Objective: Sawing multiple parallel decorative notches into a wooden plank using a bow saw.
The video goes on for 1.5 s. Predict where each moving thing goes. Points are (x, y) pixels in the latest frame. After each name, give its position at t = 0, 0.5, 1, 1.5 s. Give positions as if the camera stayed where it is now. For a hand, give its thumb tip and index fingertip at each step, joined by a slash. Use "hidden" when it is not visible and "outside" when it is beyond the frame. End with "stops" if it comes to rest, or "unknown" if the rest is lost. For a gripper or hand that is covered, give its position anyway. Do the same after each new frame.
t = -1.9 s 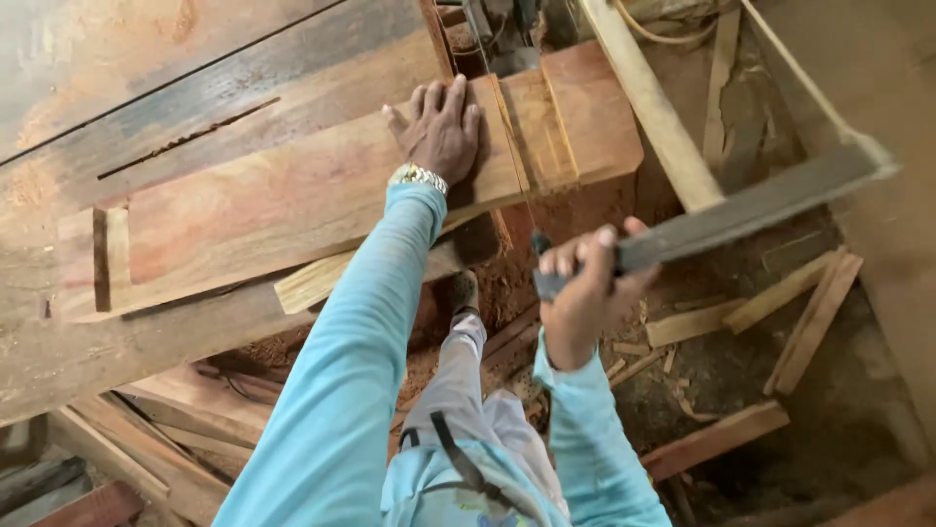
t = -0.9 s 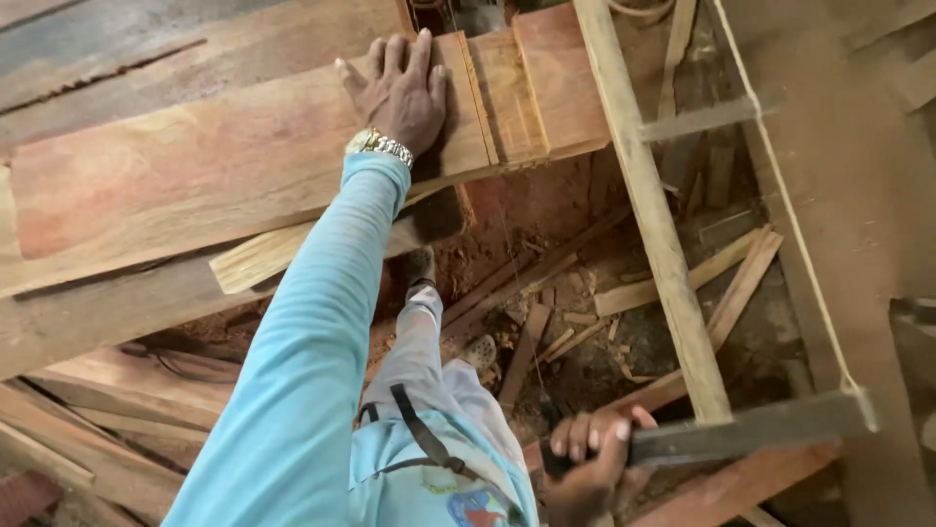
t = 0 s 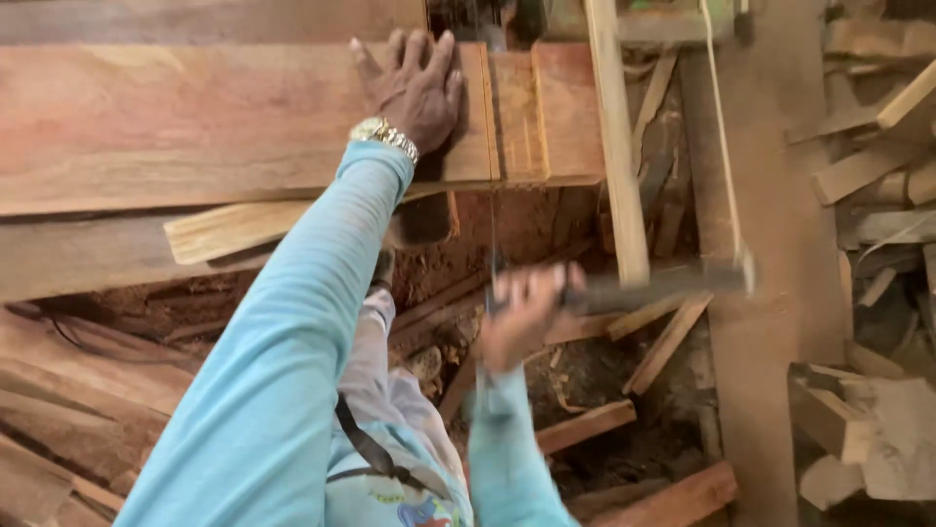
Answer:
wooden-framed bow saw: (611, 102) (641, 205) (585, 1) outside
left hand: (452, 70)/(443, 30) (457, 82)/(449, 44) (444, 91)/(434, 56) (462, 139)/(459, 95)
right hand: (559, 277)/(568, 276) (595, 448)/(606, 434) (578, 208)/(610, 198) (547, 3)/outside

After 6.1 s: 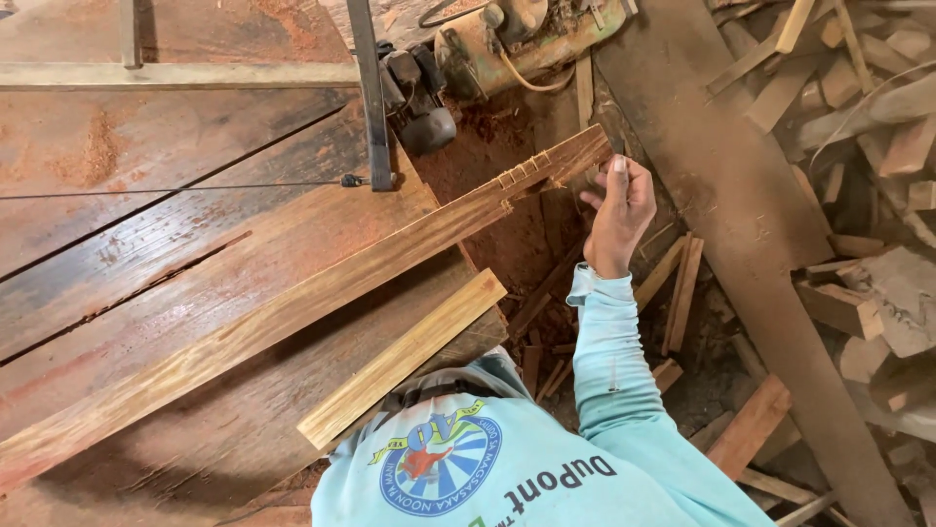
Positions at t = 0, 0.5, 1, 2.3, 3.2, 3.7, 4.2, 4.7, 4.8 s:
wooden-framed bow saw: (139, 75) (139, 75) (139, 75) (139, 75) (139, 75) (94, 98) (171, 128) (246, 113) (246, 113)
long notched wooden plank: (307, 303) (302, 342) (292, 376) (234, 426) (177, 458) (165, 484) (165, 484) (244, 428) (259, 416)
right hand: (623, 160)/(611, 160) (620, 178)/(604, 179) (608, 235)/(601, 245) (602, 207)/(605, 212) (432, 180)/(445, 197) (344, 152)/(370, 152) (415, 171)/(431, 175) (514, 132)/(530, 126) (559, 163)/(572, 175)

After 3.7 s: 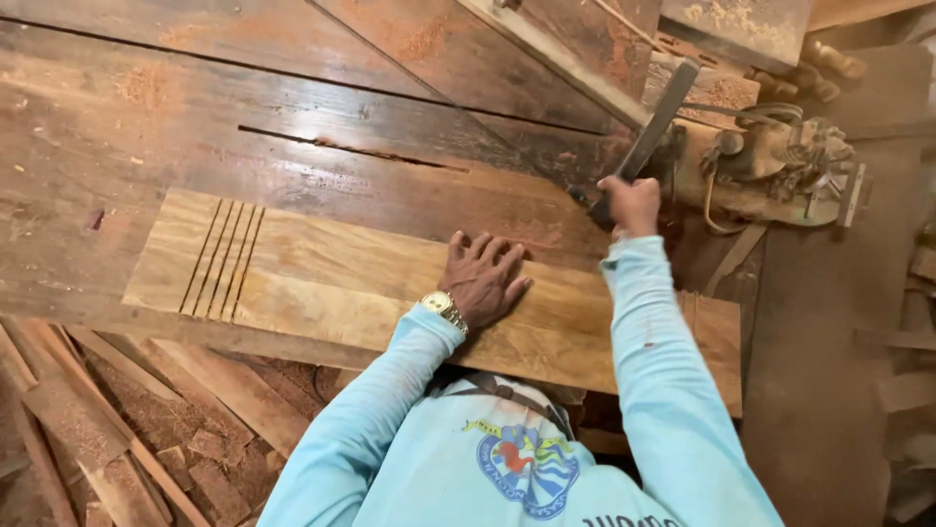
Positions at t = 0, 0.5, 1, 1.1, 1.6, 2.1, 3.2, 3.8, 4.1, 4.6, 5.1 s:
wooden-framed bow saw: (526, 32) (560, 86) (588, 108) (588, 108) (588, 108) (588, 108) (547, 47) outside outside (893, 461) (869, 449)
long notched wooden plank: (424, 293) (424, 293) (436, 308) (442, 308) (446, 309) (476, 309) (449, 273) (461, 293) (453, 287) (490, 280) (490, 280)
left hand: (527, 280)/(522, 251) (419, 365)/(417, 375) (426, 351)/(443, 366) (429, 350)/(440, 362) (433, 356)/(446, 375) (493, 404)/(505, 375) (496, 241)/(488, 217) (484, 243)/(477, 215) (570, 230)/(562, 213) (663, 240)/(619, 241) (671, 235)/(621, 236)
right hand: (605, 179)/(619, 192) (659, 233)/(662, 245) (759, 266)/(767, 271) (757, 313)/(751, 329) (730, 324)/(722, 329) (734, 308)/(728, 313) (628, 200)/(651, 208) (866, 384)/(845, 391) outside outside outside

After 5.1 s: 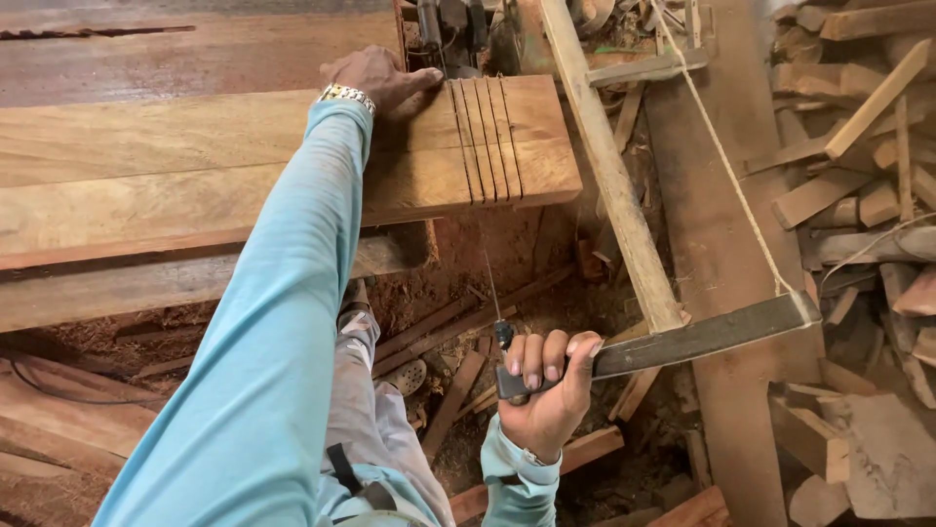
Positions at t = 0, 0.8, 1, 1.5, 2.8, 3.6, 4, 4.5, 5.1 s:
wooden-framed bow saw: (597, 132) (585, 136) (583, 133) (589, 140) (598, 174) (568, 96) (548, 33) (573, 105) (582, 150)
left hand: (438, 73)/(394, 99) (442, 73)/(398, 95) (439, 74)/(397, 94) (442, 73)/(394, 89) (439, 74)/(399, 68) (439, 69)/(398, 95) stops
right hand: (599, 344)/(574, 358) (606, 344)/(578, 356) (604, 343)/(580, 356) (605, 345)/(579, 359) (618, 415)/(589, 423) (592, 300)/(563, 318) (573, 236)/(545, 255) (590, 309)/(560, 331) (599, 394)/(573, 410)

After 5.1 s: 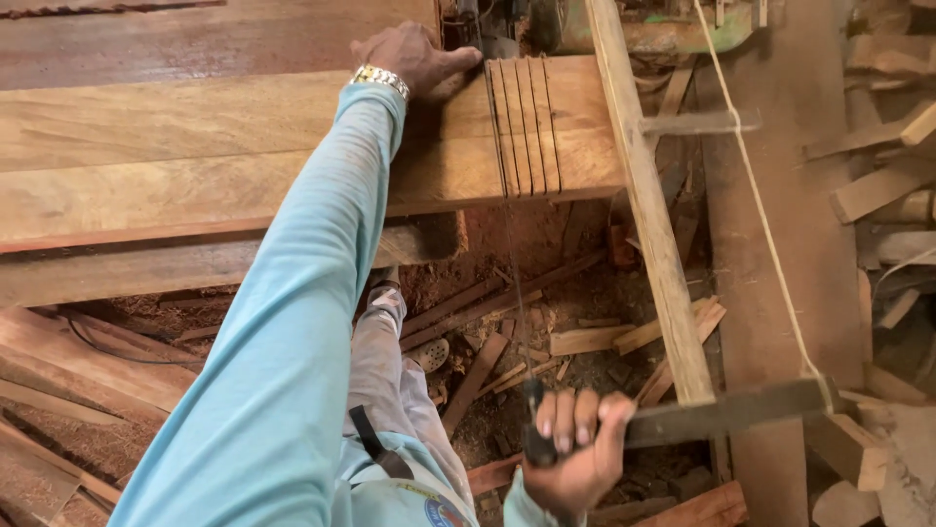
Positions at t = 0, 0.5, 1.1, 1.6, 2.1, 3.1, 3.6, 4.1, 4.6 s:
wooden-framed bow saw: (635, 154) (612, 53) (642, 180) (614, 49) (631, 61) (643, 150) (645, 135) (650, 156) (630, 103)
long notched wooden plank: (241, 152) (241, 152) (241, 152) (241, 152) (262, 166) (250, 164) (260, 142) stops
left hand: (477, 51)/(431, 78) (474, 58)/(431, 79) (481, 57)/(440, 75) (474, 60)/(432, 65) (386, 168)/(358, 124) (375, 152)/(358, 110) (455, 76)/(437, 43) stops
right hand: (632, 407)/(603, 421) (613, 229)/(581, 248) (632, 445)/(610, 458) (600, 233)/(575, 251) (589, 225)/(597, 219) (613, 366)/(609, 375) (619, 360)/(615, 359) (615, 382)/(613, 379) (590, 311)/(587, 317)

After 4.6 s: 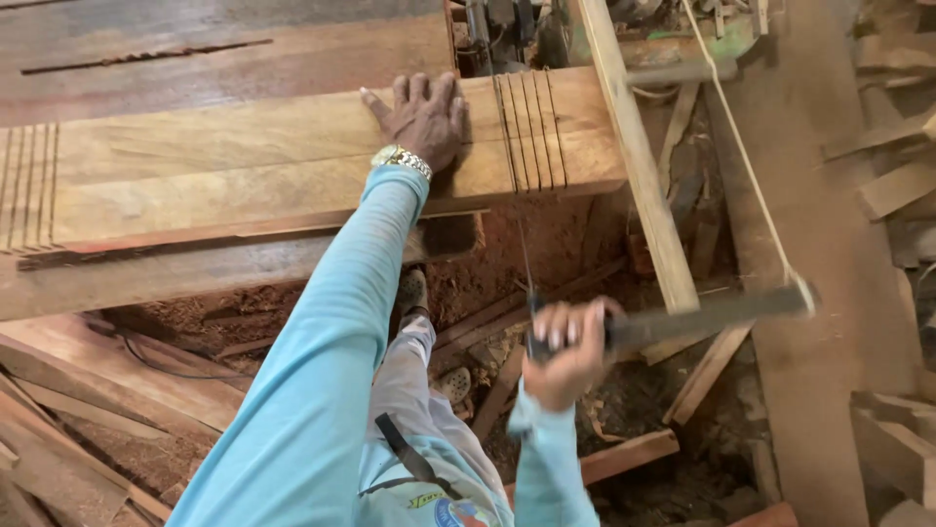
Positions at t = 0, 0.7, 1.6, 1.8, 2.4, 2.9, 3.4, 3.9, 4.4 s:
wooden-framed bow saw: (622, 110) (648, 190) (630, 159) (609, 69) (628, 152) (633, 152) (607, 76) (636, 177) (630, 148)
right hand: (597, 312)/(595, 318) (622, 427)/(621, 422) (599, 381)/(589, 389) (578, 235)/(574, 249) (605, 370)/(591, 385) (611, 379)/(606, 391) (589, 230)/(580, 240) (610, 394)/(602, 404) (614, 359)/(606, 375)

